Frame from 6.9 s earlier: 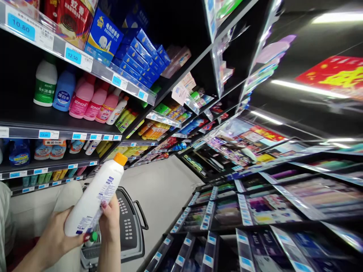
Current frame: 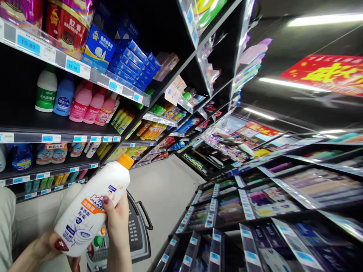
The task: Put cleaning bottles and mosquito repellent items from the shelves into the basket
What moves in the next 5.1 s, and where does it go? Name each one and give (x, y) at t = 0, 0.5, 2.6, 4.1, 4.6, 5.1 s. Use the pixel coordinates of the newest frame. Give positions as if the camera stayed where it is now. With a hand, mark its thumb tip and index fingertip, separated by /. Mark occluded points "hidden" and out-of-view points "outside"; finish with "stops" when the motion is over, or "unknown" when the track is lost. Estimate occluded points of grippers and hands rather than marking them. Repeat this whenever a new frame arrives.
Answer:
white cleaner bottle with orange cap: (94, 207) (100, 220) hidden hidden hidden hidden
white cleaner bottle with orange cap: (113, 110) (113, 110) (113, 110) (120, 137) (97, 208) (111, 219)
left hand: (68, 248)/(87, 251) (66, 269)/(86, 262) unknown
right hand: (105, 195)/(108, 181) (121, 192)/(124, 185) (112, 169)/(113, 171) (117, 141)/(117, 141) (93, 220)/(96, 204) (123, 219)/(101, 192)

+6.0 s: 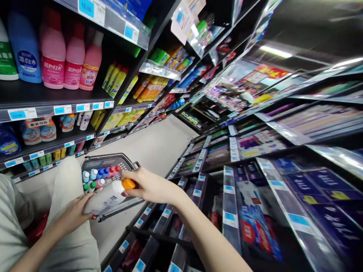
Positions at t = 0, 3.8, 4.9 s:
pink bottle with white cap and yellow stripe: (91, 66) (84, 176) (130, 175)
left hand: (93, 212)/(95, 193) (82, 218)/(87, 191) (76, 188)/(74, 174)

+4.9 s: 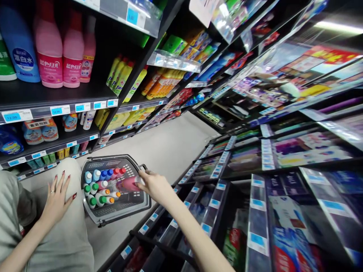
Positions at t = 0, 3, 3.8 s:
pink bottle with red cap: (73, 54) (59, 235) (116, 202)
left hand: (72, 193)/(70, 178) (60, 269)/(78, 228) (75, 206)/(75, 187)
right hand: (137, 182)/(139, 180) (113, 189)/(84, 158) (133, 195)/(139, 192)

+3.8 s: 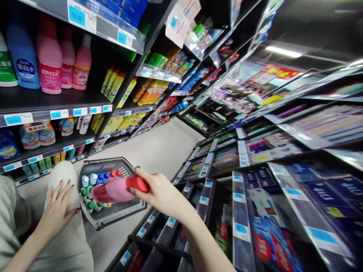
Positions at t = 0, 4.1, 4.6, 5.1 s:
pink bottle with red cap: (49, 60) hidden hidden (36, 200)

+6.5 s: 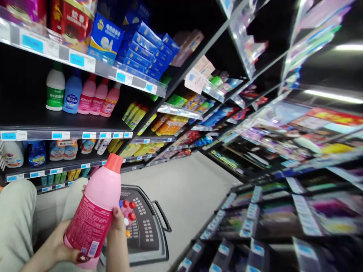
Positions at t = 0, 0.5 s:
pink bottle with red cap: (95, 212) (134, 238)
left hand: (84, 256)/(90, 235) (110, 266)/(115, 239)
right hand: (116, 205)/(96, 183) (158, 234)/(155, 222)

